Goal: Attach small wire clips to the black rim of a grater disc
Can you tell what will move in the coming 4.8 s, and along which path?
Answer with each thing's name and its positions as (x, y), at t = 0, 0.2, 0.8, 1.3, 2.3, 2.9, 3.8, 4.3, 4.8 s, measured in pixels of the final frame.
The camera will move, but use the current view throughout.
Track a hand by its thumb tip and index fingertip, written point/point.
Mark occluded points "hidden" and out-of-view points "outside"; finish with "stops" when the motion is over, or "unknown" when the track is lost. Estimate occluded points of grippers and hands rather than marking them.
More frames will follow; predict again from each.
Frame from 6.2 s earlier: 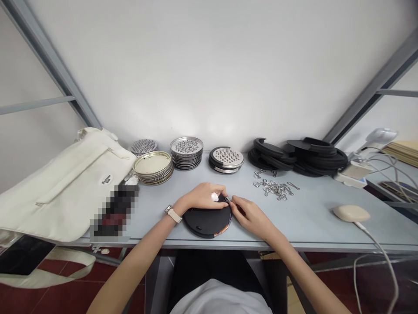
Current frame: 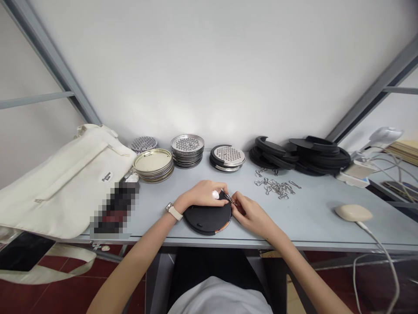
right hand: (233, 206)/(236, 209) (233, 206)/(236, 209) (234, 205)/(237, 211) (233, 202)/(236, 210) (233, 203)/(235, 212) (234, 205)/(237, 211) (233, 206)/(236, 206) (233, 204)/(229, 196) (233, 202)/(232, 202)

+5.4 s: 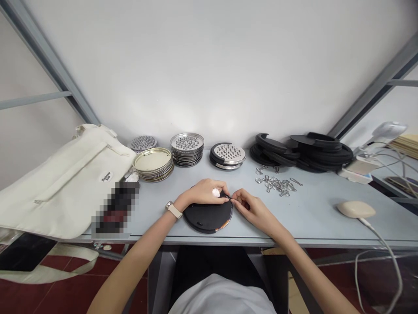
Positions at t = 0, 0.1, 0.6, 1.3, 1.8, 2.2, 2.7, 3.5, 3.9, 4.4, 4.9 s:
left hand: (227, 200)/(227, 197) (228, 199)/(227, 197) (228, 196)/(229, 195) (225, 195)/(225, 197) (222, 176)/(224, 183) (225, 181)/(229, 185) (229, 193)/(230, 194) (229, 201)/(229, 193) stops

